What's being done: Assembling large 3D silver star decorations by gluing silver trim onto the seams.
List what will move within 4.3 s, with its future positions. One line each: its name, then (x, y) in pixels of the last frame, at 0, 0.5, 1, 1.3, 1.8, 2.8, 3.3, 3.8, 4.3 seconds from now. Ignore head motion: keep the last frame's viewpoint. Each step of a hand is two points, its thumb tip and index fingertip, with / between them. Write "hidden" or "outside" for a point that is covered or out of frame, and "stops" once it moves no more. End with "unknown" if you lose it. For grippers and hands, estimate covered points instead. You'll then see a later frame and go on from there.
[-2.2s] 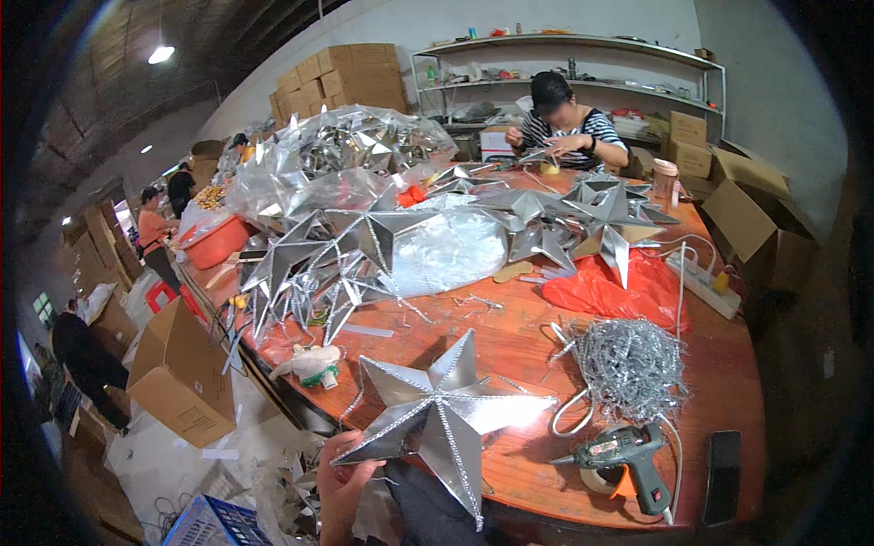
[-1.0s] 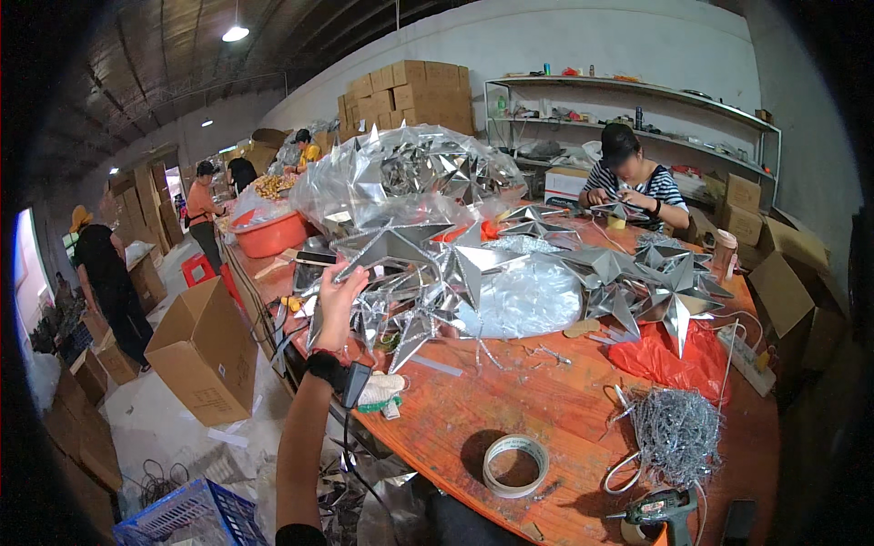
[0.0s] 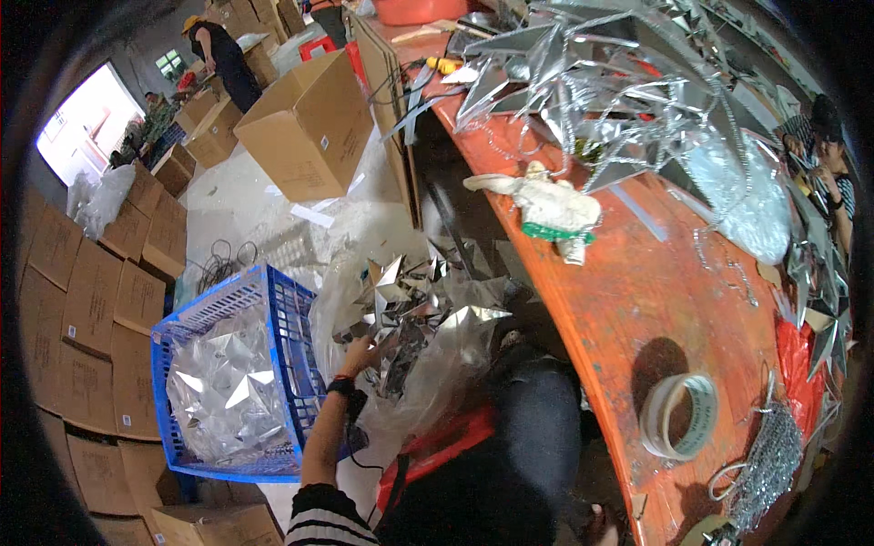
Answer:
large silver star: hidden hidden hidden (390, 344) (393, 310) (670, 351) (684, 364) (690, 379) (679, 390)
left hand: (377, 349)/(371, 345) (415, 361)/(404, 348) (410, 356)/(403, 353) (385, 362)/(378, 367) (346, 325)/(355, 334) (475, 323)/(514, 344) (534, 325)/(567, 322) (624, 321)/(631, 316) (604, 381)/(625, 348)
right hand: (595, 514)/(597, 502) (599, 511)/(603, 500) (594, 507)/(599, 497) (589, 502)/(593, 492) (586, 512)/(593, 500) (572, 529)/(583, 520) outside outside outside

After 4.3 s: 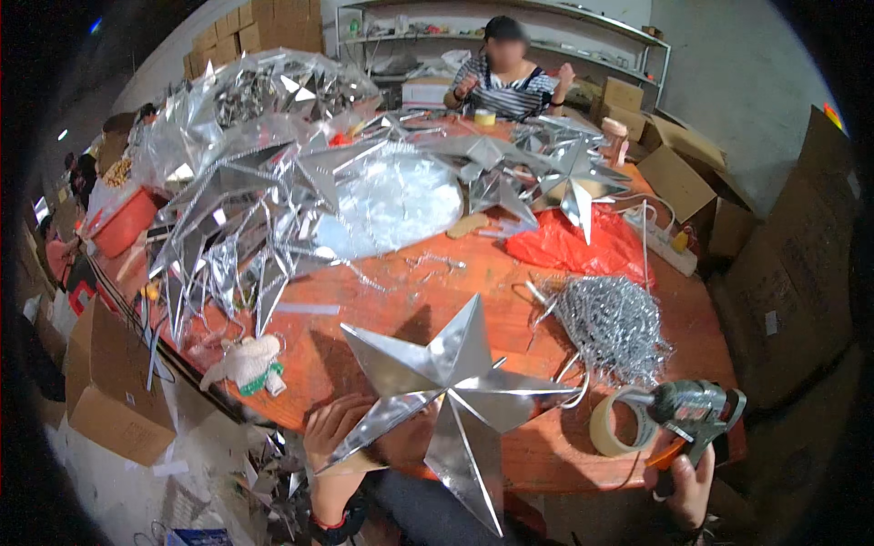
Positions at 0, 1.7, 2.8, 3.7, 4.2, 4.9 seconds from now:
large silver star: (448, 389) (468, 395) (451, 390) (443, 386) (391, 400) (421, 390)
dark green hot glue gun: (694, 408) (608, 480) (620, 521) (611, 527) (632, 470) (647, 415)
left hand: (386, 439)/(372, 409) (383, 452)/(373, 430) (354, 451)/(343, 430) (360, 458)/(342, 443) (315, 461)/(318, 449) (339, 446)/(338, 432)
right hand: (679, 457)/(677, 430) (595, 517)/(609, 473) (596, 520)/(623, 513) (612, 520)/(625, 513) (625, 501)/(638, 472) (684, 328)/(688, 321)

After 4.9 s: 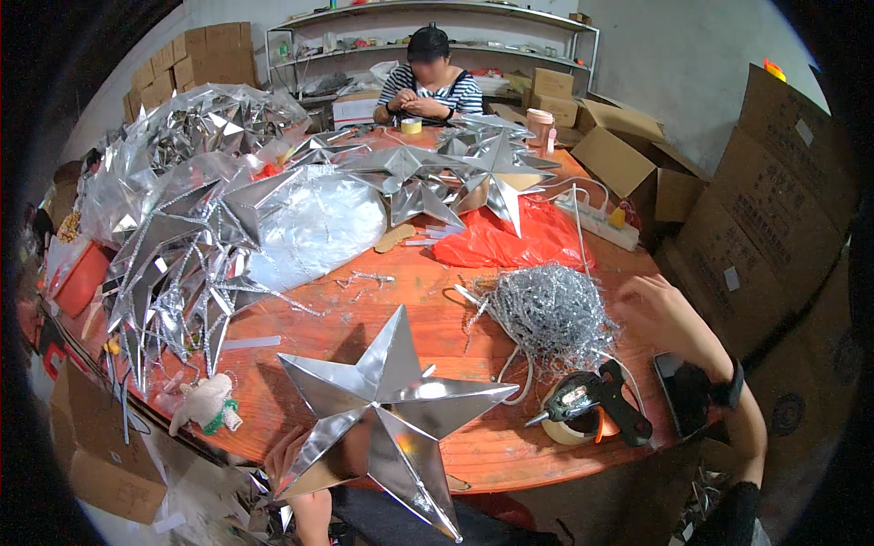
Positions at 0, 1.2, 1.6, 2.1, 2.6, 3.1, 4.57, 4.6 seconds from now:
large silver star: (374, 405) (390, 395) (390, 396) (369, 389) (377, 407) stops
silver trim strip: hidden (603, 254) (635, 200) (729, 259) (665, 436) outside hidden hidden
left hand: (308, 471)/(304, 457) (323, 461)/(321, 439) (323, 464)/(322, 436) (308, 463)/(308, 447) outside outside outside outside
right hand: (625, 306)/(629, 299) (641, 205)/(638, 208) (708, 137)/(697, 125) (780, 176)/(762, 158) outside outside outside/(575, 545) outside/(575, 542)

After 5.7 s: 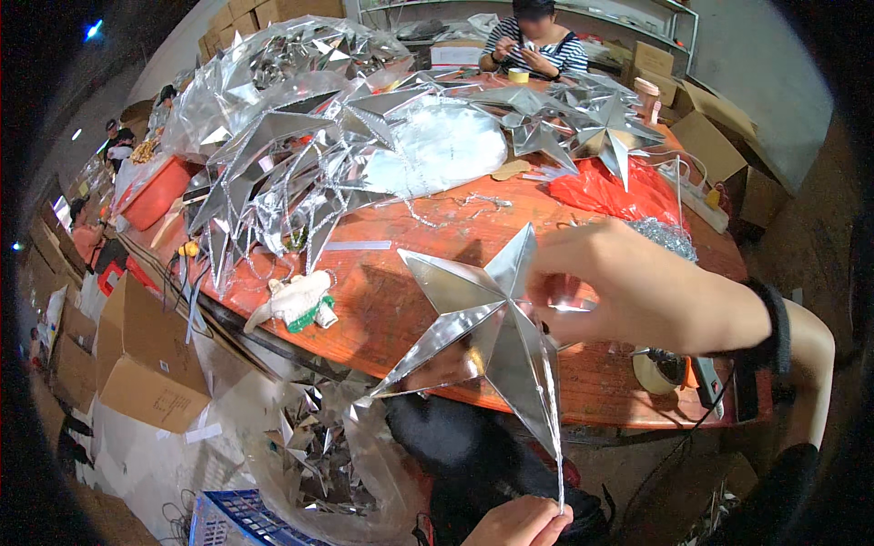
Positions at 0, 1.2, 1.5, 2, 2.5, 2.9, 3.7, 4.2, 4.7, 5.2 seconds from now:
large silver star: (508, 302) (508, 302) (508, 302) (508, 302) (508, 302) (508, 302) (504, 301) (513, 302) (493, 299) (490, 296)
silver trim strip: (553, 416) (545, 402) (542, 400) (541, 400) (534, 398) (532, 396) (528, 384) (533, 386) (472, 376) (469, 371)
left hand: (563, 520)/(560, 522) (565, 520)/(573, 512) (568, 523)/(577, 512) (575, 520)/(579, 515) (557, 517)/(565, 511) (558, 517)/(562, 514) (523, 485)/(530, 469) (426, 407)/(398, 366) (334, 419)/(330, 380) (472, 430)/(432, 403)
right hand: (557, 318)/(558, 299) (531, 302)/(526, 286) (534, 310)/(526, 297) (531, 306)/(523, 299) (527, 307)/(522, 299) (529, 310)/(518, 295) (535, 305)/(522, 291) (704, 492)/(710, 475) (675, 426)/(667, 430) (717, 365)/(712, 358)

